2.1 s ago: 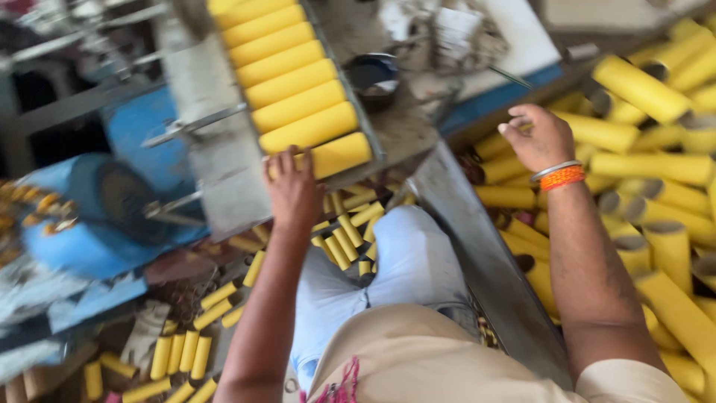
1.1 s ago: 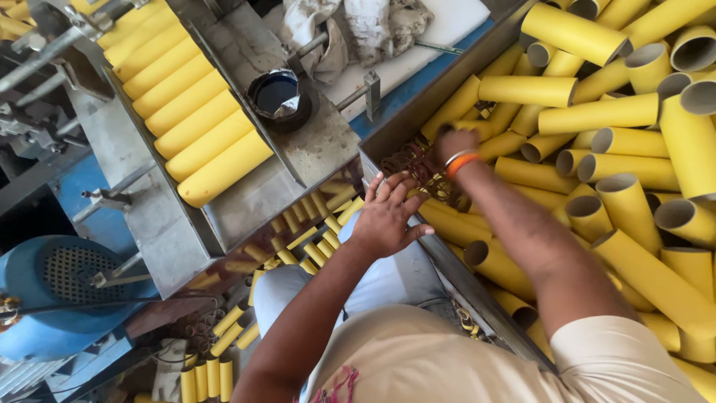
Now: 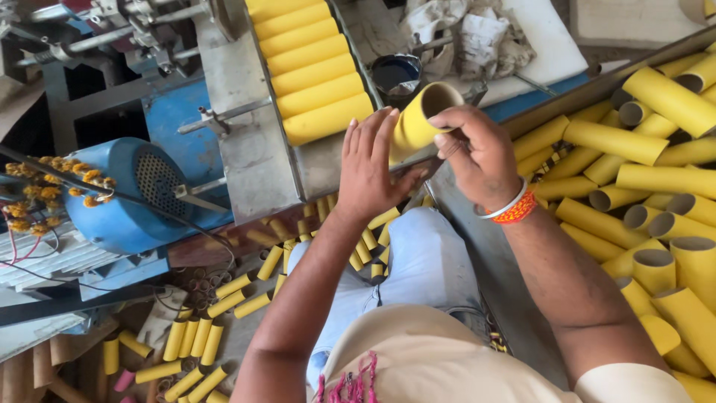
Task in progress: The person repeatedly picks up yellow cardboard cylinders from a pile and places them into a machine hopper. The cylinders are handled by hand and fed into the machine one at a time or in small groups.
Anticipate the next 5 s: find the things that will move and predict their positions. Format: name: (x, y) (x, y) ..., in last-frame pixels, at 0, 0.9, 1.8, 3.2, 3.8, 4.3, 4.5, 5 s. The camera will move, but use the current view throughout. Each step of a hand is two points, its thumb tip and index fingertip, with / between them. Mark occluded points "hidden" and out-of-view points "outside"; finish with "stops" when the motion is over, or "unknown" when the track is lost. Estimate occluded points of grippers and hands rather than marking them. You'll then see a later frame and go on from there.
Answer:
yellow cardboard tube: (418, 123) (318, 132) (300, 74) stops
pair of yellow cardboard tubes: hidden hidden (569, 139) (308, 101) stops
yellow cardboard tube: hidden hidden hidden (536, 131) (536, 131) (549, 131) (536, 136) (394, 115)
yellow cardboard tube: hidden hidden hidden hidden hidden hidden (521, 179) (425, 162)
left hand: (419, 167)/(392, 111) (369, 152)/(364, 119) (457, 194)/(459, 153) (510, 175)/(510, 156) (498, 174)/(493, 166) (502, 178)/(496, 171) (503, 177)/(500, 142) (400, 148)/(396, 90)
right hand: (435, 133)/(434, 119) (455, 188)/(458, 170) (612, 137)/(641, 107) (478, 193)/(480, 179) (476, 182)/(476, 167) (503, 163)/(504, 162) (557, 153)/(549, 144) (465, 124)/(460, 99)

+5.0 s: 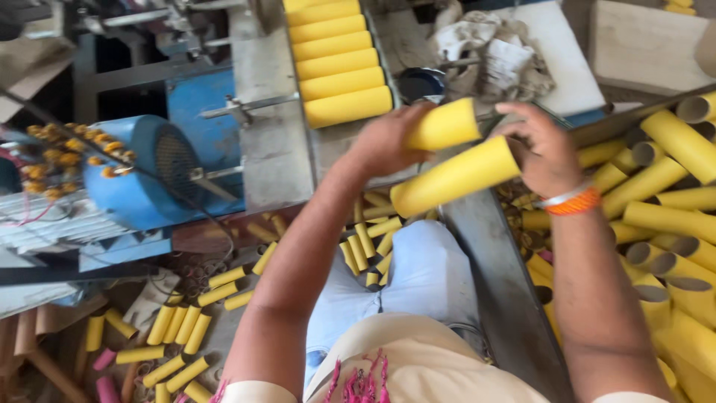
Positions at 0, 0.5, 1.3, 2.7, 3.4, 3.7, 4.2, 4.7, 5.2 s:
yellow cardboard tube: (436, 127) (340, 133) (339, 85) (339, 85) (339, 85) (339, 85) (339, 85) hidden hidden
yellow cardboard tube: (454, 177) (369, 161) (346, 106) (346, 106) (346, 106) (346, 106) (346, 106) hidden hidden
pair of yellow cardboard tubes: hidden hidden (530, 200) (355, 153) (351, 145) (338, 113) stops
pair of yellow cardboard tubes: hidden hidden hidden hidden hidden (521, 180) (533, 179) (462, 149) (366, 149)
left hand: (431, 160)/(434, 103) (365, 147)/(356, 118) (522, 213)/(526, 196) (381, 184)/(379, 114) (350, 185)/(366, 132) (413, 189)/(421, 143) (421, 223)/(431, 187) (403, 200)/(378, 151) (366, 198)/(344, 133)
right hand: (500, 143)/(498, 119) (404, 135)/(396, 128) (503, 196)/(505, 187) (403, 140)/(402, 136) (568, 219)/(586, 206) (506, 193)/(501, 182) (543, 179)/(540, 175) (523, 149)/(519, 144) (409, 138)/(403, 129)

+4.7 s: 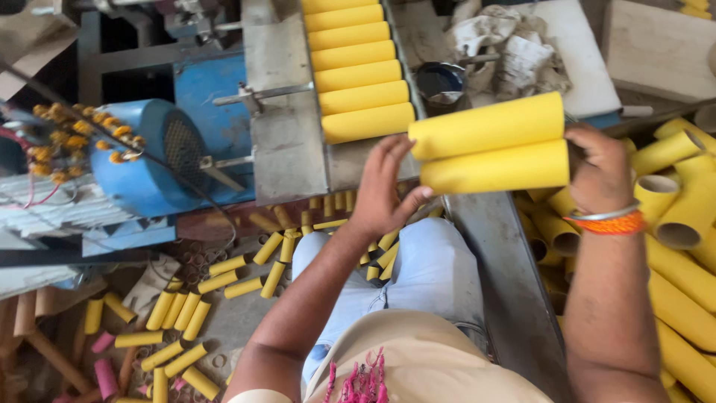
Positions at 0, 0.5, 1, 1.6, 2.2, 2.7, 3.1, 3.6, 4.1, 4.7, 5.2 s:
pair of yellow cardboard tubes: (489, 143) (390, 140) (361, 139) (357, 104) stops
pair of yellow cardboard tubes: hidden hidden hidden hidden (592, 209) (453, 161) (397, 159) (369, 159) (363, 138) (359, 113) (359, 113)
yellow cardboard tube: hidden hidden hidden hidden hidden hidden hidden hidden hidden (547, 177) (622, 170)
yellow cardboard tube: hidden hidden hidden hidden hidden hidden hidden hidden hidden (577, 195) (591, 202)
left hand: (430, 192)/(408, 141) (389, 188)/(372, 121) (354, 180)/(356, 123) (506, 249)/(523, 204) (515, 240)/(519, 190) (429, 207)/(429, 157) (391, 193)/(388, 149) (363, 186)/(370, 150) (381, 183)/(379, 145) (507, 259)/(515, 215) (530, 247)/(534, 190)
right hand: (551, 146)/(547, 140) (432, 130)/(426, 121) (563, 157)/(561, 142) (539, 225)/(524, 204) (635, 199)/(630, 189) (512, 155)/(510, 146) (440, 149)/(438, 140) (443, 156)/(442, 139) (612, 220)/(626, 204) (552, 197)/(562, 184) (670, 201)/(672, 184)

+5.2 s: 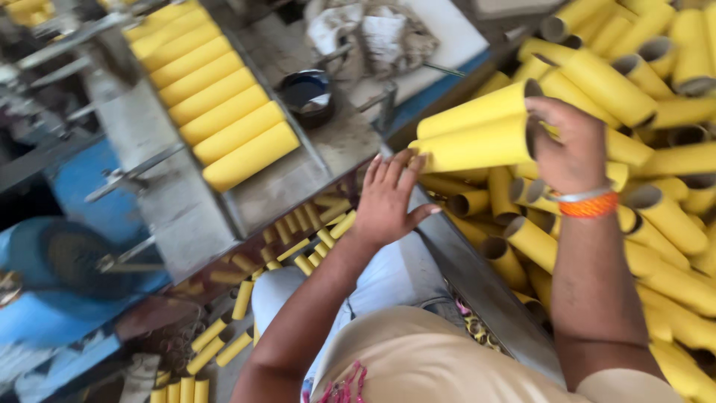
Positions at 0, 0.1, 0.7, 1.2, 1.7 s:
yellow cardboard tube: (477, 112) (443, 115) (261, 172) (246, 166) (246, 166)
yellow cardboard tube: (473, 147) (461, 155) (286, 186) (321, 163) (282, 50)
left hand: (438, 209)/(421, 155) (433, 205)/(411, 152) (291, 209)/(261, 176) (328, 194)/(287, 157) (343, 225)/(307, 192)
right hand: (532, 121)/(527, 106) (514, 126)/(509, 109) (314, 149)/(307, 141) (332, 174)/(330, 129) (281, 52)/outside

